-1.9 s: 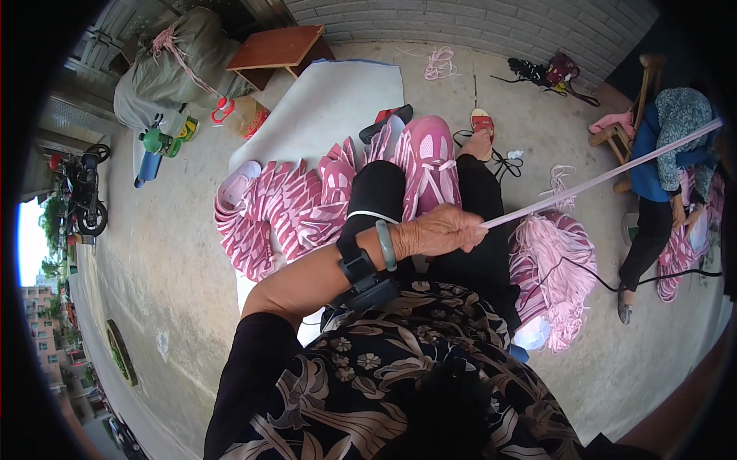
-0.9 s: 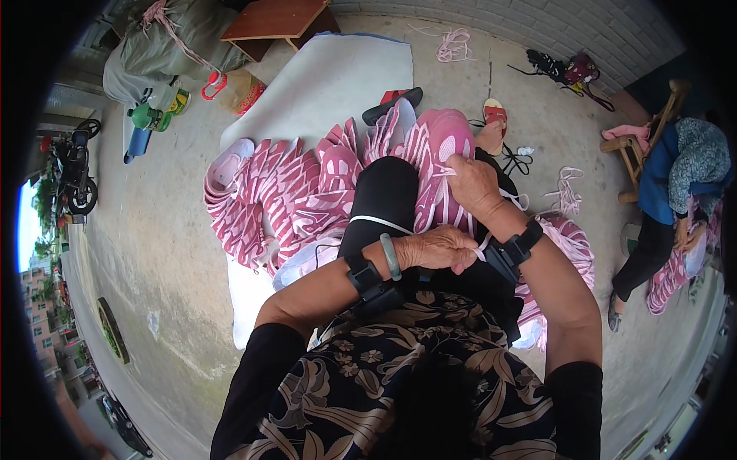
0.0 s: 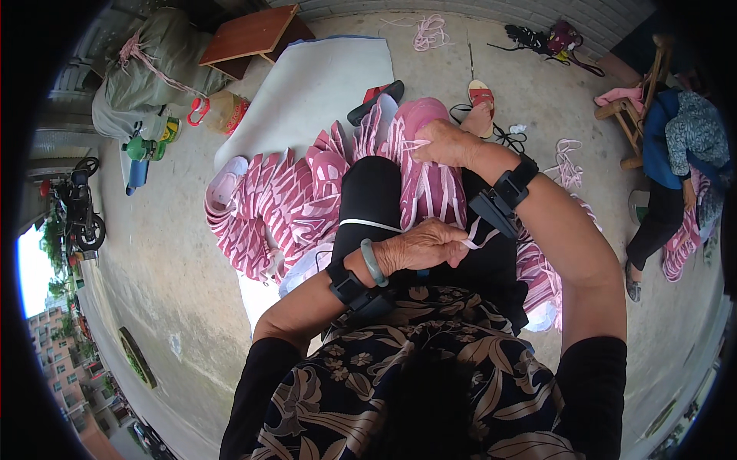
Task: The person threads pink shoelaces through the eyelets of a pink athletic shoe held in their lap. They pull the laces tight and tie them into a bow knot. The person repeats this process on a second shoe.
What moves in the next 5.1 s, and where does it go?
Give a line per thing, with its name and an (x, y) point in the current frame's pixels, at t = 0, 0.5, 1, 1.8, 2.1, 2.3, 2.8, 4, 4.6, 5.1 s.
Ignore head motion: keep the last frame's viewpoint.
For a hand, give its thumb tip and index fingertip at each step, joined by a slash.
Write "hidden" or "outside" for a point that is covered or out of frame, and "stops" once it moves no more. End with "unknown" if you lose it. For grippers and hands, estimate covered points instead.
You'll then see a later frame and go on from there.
pink shoelace: (472, 228) (457, 207) (454, 208) (451, 200) (446, 193) (445, 188) (437, 184) (428, 173) (427, 169) (411, 166)
left hand: (465, 247)/(458, 256) (457, 240)/(451, 254) (450, 242)/(448, 246) (483, 235)/(480, 259) (508, 277)/(492, 275) (519, 276)/(513, 266) (490, 285)/(490, 273) (386, 200)/(394, 169) (213, 214)/(214, 209) (108, 208)/(112, 225)
right hand: (417, 157)/(424, 152) (454, 164)/(453, 163) (444, 164)/(445, 159) (429, 141)/(448, 140) (441, 145)/(450, 147) (458, 195)/(452, 189) (455, 228)/(448, 203) (481, 204)/(474, 185) (682, 247)/(683, 234) (712, 224)/(710, 220)

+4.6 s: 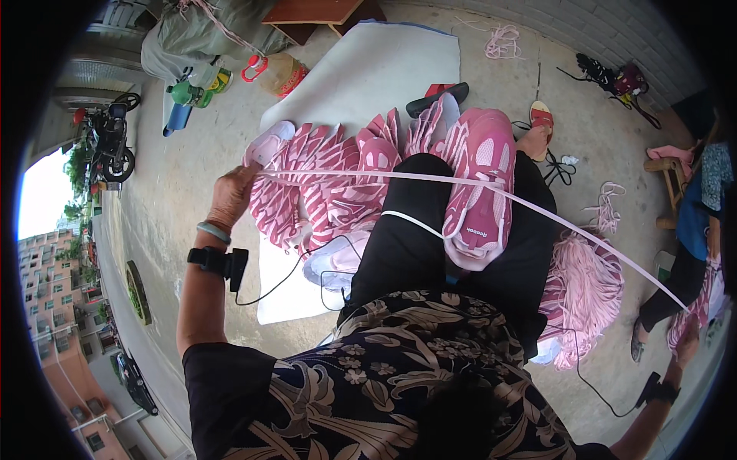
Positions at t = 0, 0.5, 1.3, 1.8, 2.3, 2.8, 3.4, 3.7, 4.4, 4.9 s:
pink shoelace: (484, 184) (487, 188) (487, 174) (489, 177) (487, 176) (484, 175) (487, 177) (487, 177) (486, 175) (481, 169)
left hand: (252, 176)/(254, 170) (142, 148)/(143, 165) (457, 177)/(465, 185) (450, 180)/(455, 182) (445, 170)/(453, 182) (460, 176)/(454, 176) (468, 174)/(469, 167) (467, 169)/(466, 161) (477, 206)/(471, 170) (463, 190)/(470, 171)

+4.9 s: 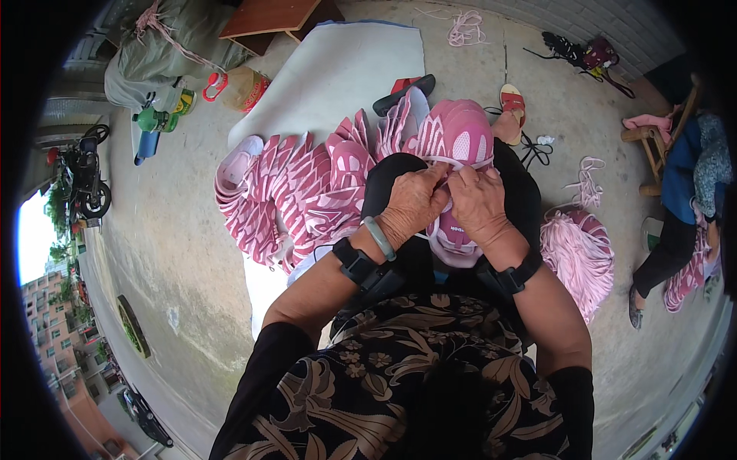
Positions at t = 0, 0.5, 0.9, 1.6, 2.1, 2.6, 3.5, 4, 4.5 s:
pink shoelace: (457, 164) (462, 185) (472, 170) (462, 167) (448, 177) (457, 186) (473, 195) (470, 187) (470, 183)
left hand: (441, 189)/(446, 168) (447, 199)/(449, 173) (478, 195)/(483, 180) (477, 194)/(477, 186) (243, 278)/(242, 278) (366, 181)/(366, 167) (465, 181)/(469, 168) (465, 165)/(469, 155) (432, 158)/(437, 146)
right hand: (453, 187)/(454, 183) (588, 323)/(589, 326) (503, 235)/(523, 200) (489, 201)/(483, 181) (494, 220)/(503, 199) (478, 218)/(492, 186) (486, 224)/(491, 211) (491, 192)/(499, 188) (497, 192)/(496, 185)

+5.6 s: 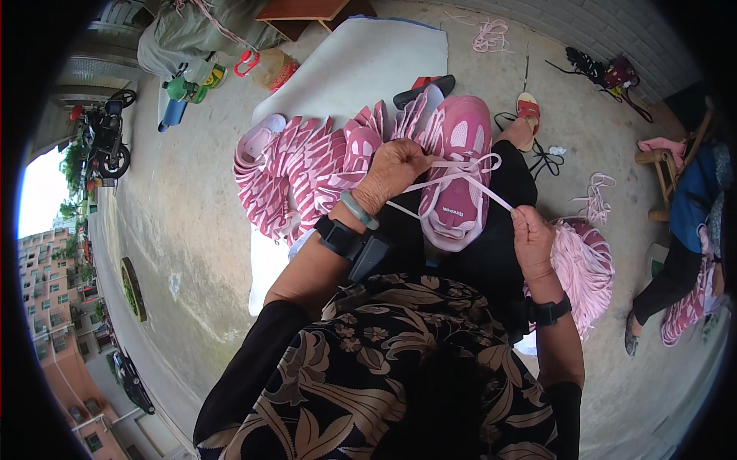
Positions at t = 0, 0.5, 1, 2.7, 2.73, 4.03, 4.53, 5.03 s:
left hand: (432, 160)/(421, 166) (441, 160)/(440, 158) (444, 180)/(436, 170) (294, 253)/(299, 248) (289, 256)/(294, 251) (433, 199)/(442, 166) (444, 201)/(462, 173) (438, 189)/(440, 164)
right hand: (517, 211)/(520, 213) (558, 265)/(557, 268) (484, 167)/(489, 175) (487, 170)/(486, 162) (486, 171)/(484, 163) (466, 200)/(465, 171) (471, 203)/(472, 172) (499, 212)/(504, 196)

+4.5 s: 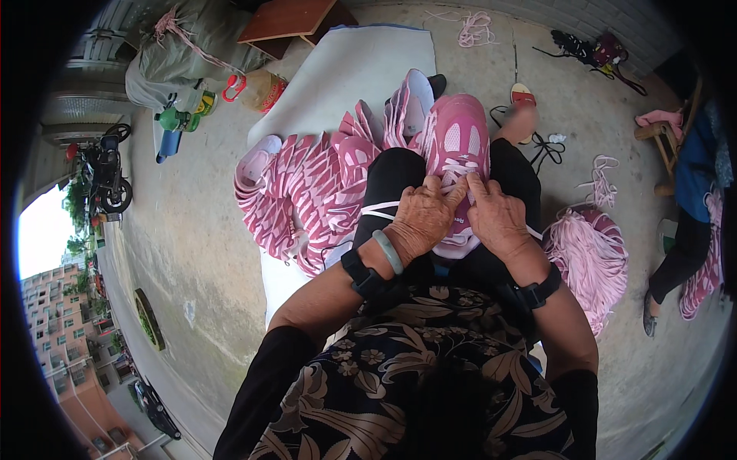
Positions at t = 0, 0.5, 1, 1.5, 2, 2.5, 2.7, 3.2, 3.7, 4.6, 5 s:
left hand: (448, 207)/(463, 177) (441, 197)/(440, 171) (394, 210)/(397, 202) (225, 217)/(222, 218) (270, 197)/(272, 218) (435, 153)/(439, 170) (431, 154)/(432, 168) (433, 179)/(432, 183) (428, 186)/(429, 184) (445, 179)/(430, 175) (441, 197)/(442, 172)
right hand: (476, 207)/(473, 175) (505, 213)/(509, 196) (537, 215)/(536, 211) (683, 293)/(686, 285) (604, 244)/(597, 253) (508, 155)/(500, 152) (505, 165)/(499, 161) (495, 177)/(495, 174) (493, 180)/(496, 178) (463, 186)/(464, 175) (458, 186)/(463, 178)

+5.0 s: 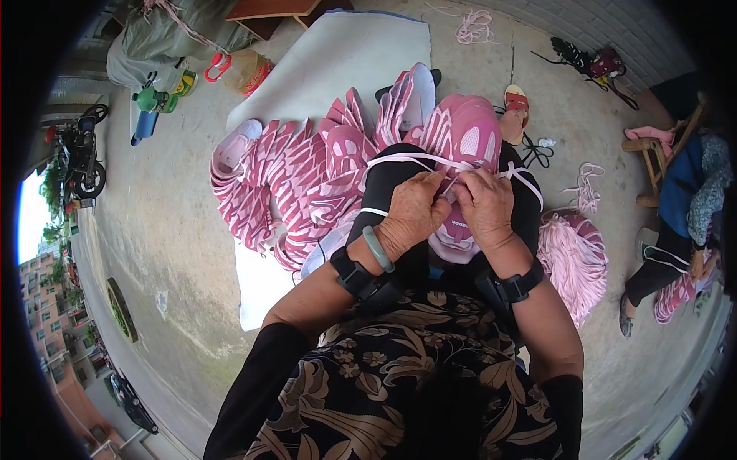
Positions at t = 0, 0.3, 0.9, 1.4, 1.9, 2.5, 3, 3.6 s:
pink shoelace: (458, 167) (455, 163) (471, 177) (473, 169) (469, 169) (456, 185) (465, 186) (468, 184)
left hand: (440, 199)/(443, 172) (442, 192)/(446, 167) (449, 198)/(450, 174) (475, 200)/(477, 187) (481, 204)/(485, 192) (215, 257)/(214, 259) (178, 195)/(190, 190) (450, 173)/(451, 168)
right hand: (457, 188)/(463, 181) (455, 185)/(454, 180) (561, 304)/(566, 307) (477, 213)/(489, 182) (491, 209)/(491, 190) (545, 278)/(544, 283) (547, 278)/(547, 278) (500, 198)/(507, 180)

